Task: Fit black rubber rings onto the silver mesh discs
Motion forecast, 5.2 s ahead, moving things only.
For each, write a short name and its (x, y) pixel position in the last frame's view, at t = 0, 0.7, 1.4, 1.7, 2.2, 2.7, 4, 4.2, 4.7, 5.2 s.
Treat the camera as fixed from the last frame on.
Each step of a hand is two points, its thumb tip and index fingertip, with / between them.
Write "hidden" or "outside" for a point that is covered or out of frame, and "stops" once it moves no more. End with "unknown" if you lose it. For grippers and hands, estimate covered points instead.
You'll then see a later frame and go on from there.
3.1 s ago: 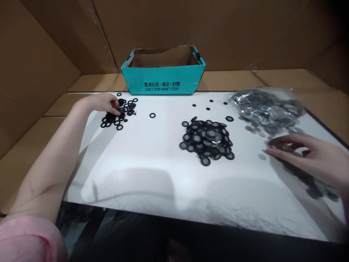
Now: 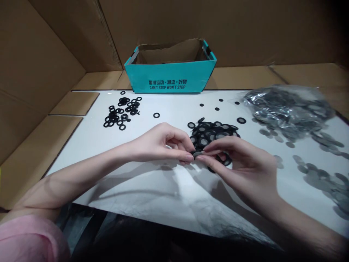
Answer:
black rubber ring: (196, 154) (203, 155) (201, 163) (198, 163) (202, 156) (197, 155) (202, 152) (200, 155) (200, 152) (208, 155)
silver mesh disc: (198, 155) (203, 154) (201, 162) (198, 164) (202, 157) (197, 156) (202, 152) (200, 156) (200, 153) (208, 155)
left hand: (196, 161)/(194, 157) (207, 162)/(201, 159) (204, 171)/(196, 169) (202, 171)/(193, 169) (207, 164)/(200, 161) (200, 165)/(194, 162) (208, 162)/(200, 158) (206, 169)/(195, 161) (203, 159)/(194, 158) (215, 172)/(210, 151)
right hand: (199, 155)/(205, 152) (202, 157)/(200, 171) (204, 165)/(214, 182) (202, 165)/(208, 181) (206, 157)/(207, 171) (201, 160)/(206, 172) (205, 156)/(204, 166) (204, 157)/(205, 167) (204, 156)/(204, 164) (211, 149)/(212, 170)

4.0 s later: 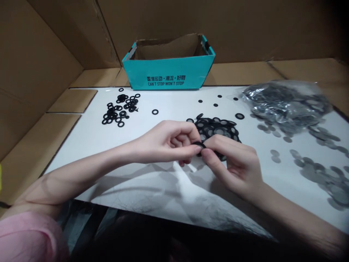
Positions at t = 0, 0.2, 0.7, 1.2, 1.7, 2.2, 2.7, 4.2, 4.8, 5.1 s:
black rubber ring: (200, 146) (197, 149) (197, 146) (205, 148) (199, 149) (204, 148) (204, 150) (207, 149) (201, 150) (205, 148)
silver mesh disc: (200, 146) (197, 150) (197, 147) (205, 148) (199, 149) (205, 148) (204, 150) (207, 149) (201, 150) (205, 148)
left hand: (205, 155)/(197, 151) (203, 162)/(193, 155) (201, 153)/(191, 152) (212, 165)/(207, 145) (201, 156)/(196, 156) (213, 167)/(208, 145) (214, 170)/(207, 147) (214, 166)/(209, 148) (200, 154)/(203, 155) (205, 153)/(208, 144)
right hand: (202, 150)/(201, 160) (202, 151)/(202, 161) (202, 150)/(202, 158) (208, 142)/(209, 163) (206, 151)/(202, 157) (208, 141)/(208, 161) (206, 144)/(207, 163) (206, 141)/(208, 161) (197, 154)/(198, 149) (204, 152)/(195, 144)

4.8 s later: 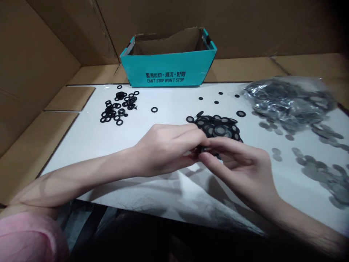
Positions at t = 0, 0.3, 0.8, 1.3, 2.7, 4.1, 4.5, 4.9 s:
left hand: (200, 153)/(204, 154) (206, 152)/(209, 143) (203, 147)/(197, 146) (197, 150)/(193, 155) (219, 155)/(210, 155) (121, 102)/(116, 100) (122, 102)/(118, 97) (120, 98)/(118, 94)
right hand: (197, 152)/(198, 148) (204, 151)/(195, 143) (204, 151)/(205, 148) (203, 153)/(207, 154) (202, 155)/(199, 147) (290, 152)/(306, 146) (283, 138)/(293, 137) (283, 137)/(297, 135)

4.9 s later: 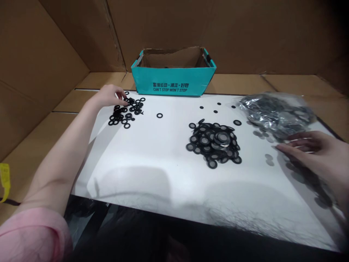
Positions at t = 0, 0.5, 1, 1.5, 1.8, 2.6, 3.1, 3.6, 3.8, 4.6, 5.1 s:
black rubber ring: (125, 100) (123, 100) (199, 146) (204, 148) (206, 150) (210, 154) (203, 158) (208, 158) (201, 160) stops
silver mesh disc: (276, 145) (252, 145) (208, 146) (206, 150) (206, 150) (211, 154) (204, 159) (208, 159) (201, 161) stops
left hand: (129, 103)/(126, 99) (125, 103)/(124, 100) (198, 151)/(194, 147) (207, 157)/(201, 152) (209, 160)/(203, 153) (219, 157)/(207, 158) (209, 168)/(204, 162) (210, 165)/(203, 160) (203, 166)/(197, 164) (205, 165)/(199, 164) (201, 166)/(197, 164)

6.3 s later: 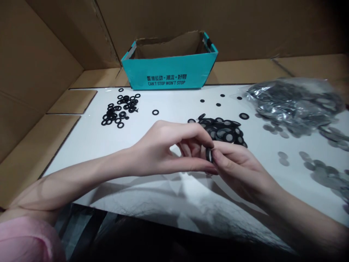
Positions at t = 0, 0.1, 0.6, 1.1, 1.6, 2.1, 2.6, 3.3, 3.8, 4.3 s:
black rubber ring: (209, 154) (208, 150) (198, 151) (208, 148) (206, 152) (203, 152) (202, 156) hidden hidden hidden
silver mesh disc: (210, 154) (208, 150) (198, 152) (209, 148) (206, 152) (204, 152) (202, 156) hidden hidden hidden
left hand: (218, 173)/(211, 156) (212, 161)/(214, 151) (205, 155)/(204, 154) (217, 166)/(214, 145) (216, 172)/(208, 148) (205, 160)/(205, 154) (205, 156)/(200, 158) (185, 126)/(186, 98) (191, 157)/(200, 159) (185, 145)/(196, 125)
right hand: (210, 150)/(210, 172) (209, 151)/(210, 168) (205, 155)/(204, 167) (210, 145)/(210, 166) (205, 150)/(205, 166) (197, 157)/(206, 168) (198, 159)/(200, 162) (219, 143)/(215, 127) (194, 173)/(204, 138) (213, 158)/(212, 139)

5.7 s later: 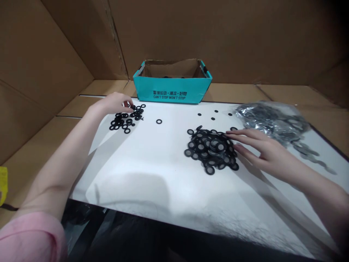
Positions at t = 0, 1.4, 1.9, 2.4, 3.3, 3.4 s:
black rubber ring: hidden hidden (140, 109) (162, 115) (200, 152) (200, 152)
left hand: (133, 110)/(132, 107) (139, 109)/(138, 108) (140, 110)/(139, 108) (163, 113)/(160, 114) (202, 158)/(198, 155) (203, 158)/(199, 155)

